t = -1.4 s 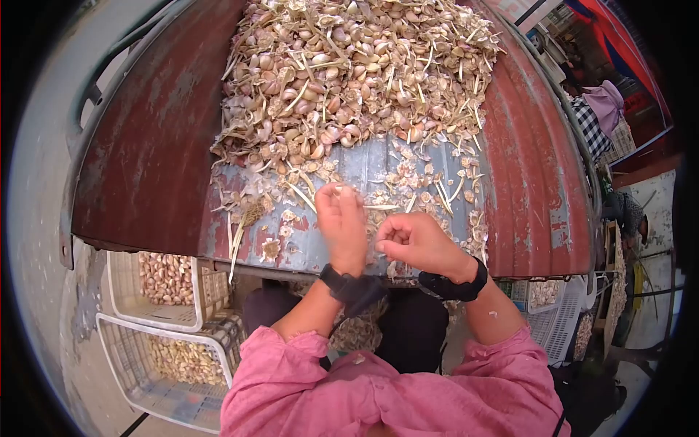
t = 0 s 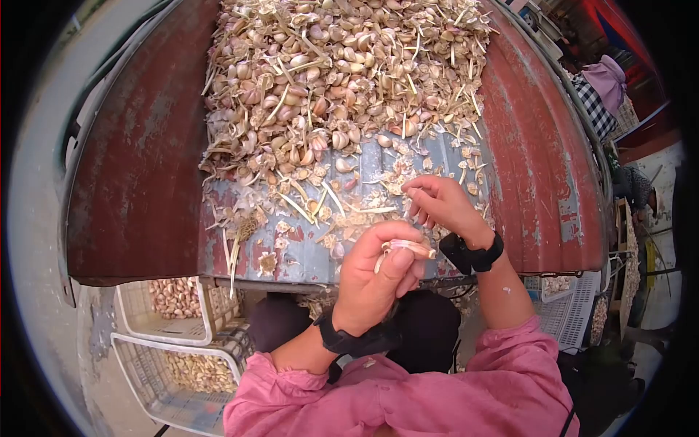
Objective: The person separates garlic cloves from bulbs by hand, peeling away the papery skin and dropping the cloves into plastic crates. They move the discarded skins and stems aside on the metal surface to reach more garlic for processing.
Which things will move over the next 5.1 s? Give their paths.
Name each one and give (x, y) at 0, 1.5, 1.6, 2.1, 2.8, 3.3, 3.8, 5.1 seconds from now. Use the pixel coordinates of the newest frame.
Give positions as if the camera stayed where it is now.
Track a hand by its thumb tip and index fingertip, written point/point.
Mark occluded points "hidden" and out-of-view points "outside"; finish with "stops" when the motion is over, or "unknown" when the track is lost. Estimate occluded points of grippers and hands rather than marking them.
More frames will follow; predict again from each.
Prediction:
handful of garlic cloves: (405, 249) (393, 233) (385, 230) (358, 229) (358, 229) (377, 229) (358, 229) (383, 216)
white garlic clove: (344, 165) (344, 165) (344, 165) (344, 165) (341, 165) (382, 220) hidden hidden
left hand: (403, 254)/(417, 235) (387, 215)/(400, 215) (375, 212)/(388, 210) (356, 207)/(360, 199) (351, 203)/(358, 202) (375, 208)/(383, 214) (355, 200)/(360, 192) (397, 213)/(391, 199)
right hand: (413, 193)/(404, 194) (408, 223)/(408, 211) (421, 204)/(413, 200) (392, 139)/(383, 134) (356, 161)/(356, 153) (398, 228)/(399, 221) (411, 288)/(397, 274) (407, 219)/(399, 186)

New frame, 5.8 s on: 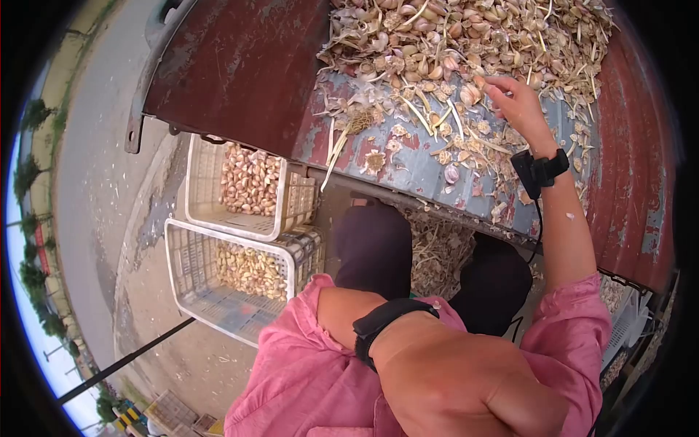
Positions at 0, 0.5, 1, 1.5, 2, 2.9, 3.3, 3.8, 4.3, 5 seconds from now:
pinkish partial garlic bulb: (470, 95) (471, 115) (525, 189) (474, 381) (466, 410) (495, 374) (506, 367) (523, 376) (487, 370) hidden
left hand: outside outside (185, 178)/(194, 172) (465, 381)/(481, 350) (465, 409)/(475, 395) (490, 372)/(497, 358) (507, 351)/(512, 366) (520, 375)/(521, 372) (486, 359)/(497, 364) (217, 206)/(243, 178)
right hand: (487, 88)/(485, 82) (473, 111)/(475, 105) (536, 194)/(535, 175) (485, 386)/(488, 372) (476, 413)/(478, 406) (509, 373)/(496, 372) (546, 357)/(532, 362) (528, 377)/(528, 368) (530, 340)/(528, 323) (566, 120)/(562, 116)

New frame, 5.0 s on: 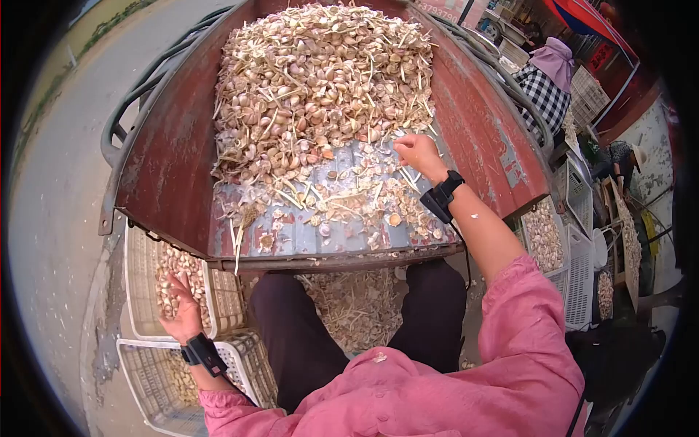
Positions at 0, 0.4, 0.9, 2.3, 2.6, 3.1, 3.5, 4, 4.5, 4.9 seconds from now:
tan garlic piece: hidden (374, 146) (367, 194) (356, 192) (345, 206) (349, 206) (355, 214) (373, 219) (377, 223) (376, 224)
left hand: (161, 301)/(176, 276) (310, 196)/(318, 191) (365, 197)/(363, 190) (338, 183)/(353, 181) (339, 186)/(341, 190) (346, 184)/(349, 186) (354, 191)/(359, 193) (373, 197)/(383, 199) (379, 202)/(390, 204) (376, 202)/(389, 205)
right hand: (393, 148)/(392, 146) (372, 147)/(368, 143) (375, 200)/(365, 183) (409, 243)/(397, 241) (403, 115)/(406, 112) (388, 172)/(384, 159) (401, 178)/(398, 172) (407, 192)/(397, 181) (478, 285)/(463, 272) (482, 279)/(468, 267)

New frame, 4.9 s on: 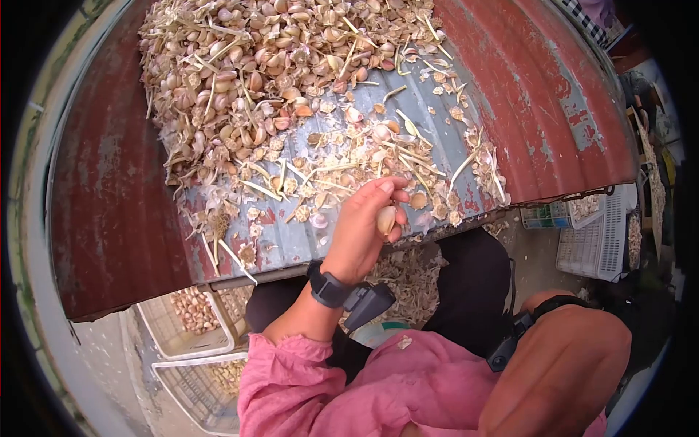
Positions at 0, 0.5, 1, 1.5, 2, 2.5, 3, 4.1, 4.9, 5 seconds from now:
tan garlic piece: (386, 220) (368, 214) (372, 209) (363, 215) (358, 212) (344, 210) (354, 211) (378, 209) (350, 215) (342, 213)
pale garlic piece: hidden hidden hidden hidden hidden (353, 146) hidden (406, 173) hidden hidden
left hand: (382, 185)/(402, 185) (356, 178)/(369, 183) (351, 182)/(372, 182) (346, 183)/(359, 176) (335, 181)/(351, 175) (325, 177)/(339, 174) (336, 178)/(350, 176) (372, 190)/(387, 181) (328, 181)/(340, 174) (326, 180)/(337, 172)
right hand: outside (410, 126)/(412, 120) (448, 126)/(455, 120) (395, 120)/(396, 116) (365, 116)/(365, 100) (359, 156)/(347, 132) unknown

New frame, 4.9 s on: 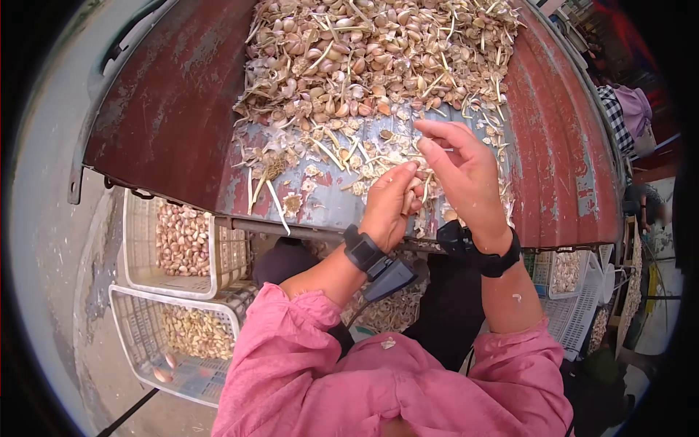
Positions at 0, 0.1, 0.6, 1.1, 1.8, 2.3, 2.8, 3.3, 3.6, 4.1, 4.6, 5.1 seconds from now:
tan garlic piece: (410, 201) (404, 197) (416, 202) (428, 208) hidden hidden hidden hidden hidden hidden hidden hidden
pink-white garlic cluster: (438, 154) (438, 154) (443, 190) (472, 183) (443, 271) (463, 225) (416, 194) hidden hidden hidden hidden hidden
garlic clove with loose skin: hidden hidden hidden hidden hidden hidden hidden hidden hidden hidden (431, 200) (500, 283)
left hand: (406, 167)/(413, 167) (405, 166)/(411, 165) (438, 181)/(438, 187) (437, 175)/(444, 180) (160, 258)/(181, 246) (462, 220)/(465, 240) (416, 178)/(434, 189) (380, 156)/(388, 155) (395, 166)/(404, 164) (398, 196)/(407, 195) (423, 195)/(430, 198) (495, 282)/(507, 274)
right hand: (432, 152)/(427, 129) (456, 139)/(459, 125) (450, 193)/(447, 173) (489, 185)/(474, 169) (452, 284)/(438, 271) (471, 238)/(474, 237) (468, 246)/(458, 250) (421, 108)/(420, 101) (432, 143)/(429, 139) (424, 173)/(419, 164) (439, 205)/(435, 194) (425, 179)/(426, 148)

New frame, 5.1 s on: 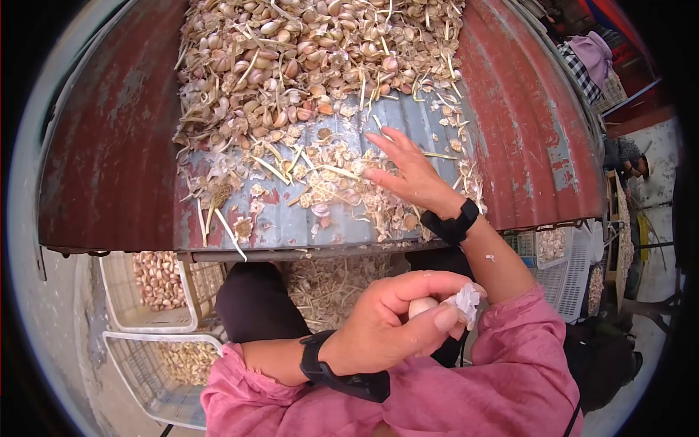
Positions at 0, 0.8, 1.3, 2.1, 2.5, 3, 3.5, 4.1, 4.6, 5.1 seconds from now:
orange-tinted garlic clove: hidden hidden (362, 153) (321, 181) (322, 189) hidden hidden hidden hidden hidden
small whitish garlic cluster: hidden hidden hidden hidden (340, 117) (371, 181) (454, 348) (456, 247) (450, 183) (411, 181)
left hand: (449, 307)/(469, 288) outside (356, 199)/(370, 196) (309, 168)/(315, 163) (315, 171)/(319, 165) (370, 183)/(368, 178) (371, 185)/(381, 176) (377, 206)/(380, 198) (412, 434)/(431, 413) outside
right hand: (374, 180)/(372, 145) (326, 110)/(322, 103) (367, 156)/(358, 147) (367, 185)/(359, 181) (340, 125)/(339, 114) (377, 187)/(373, 171) (464, 348)/(447, 327) (551, 392)/(537, 412) (452, 207)/(459, 185) (416, 198)/(417, 175)

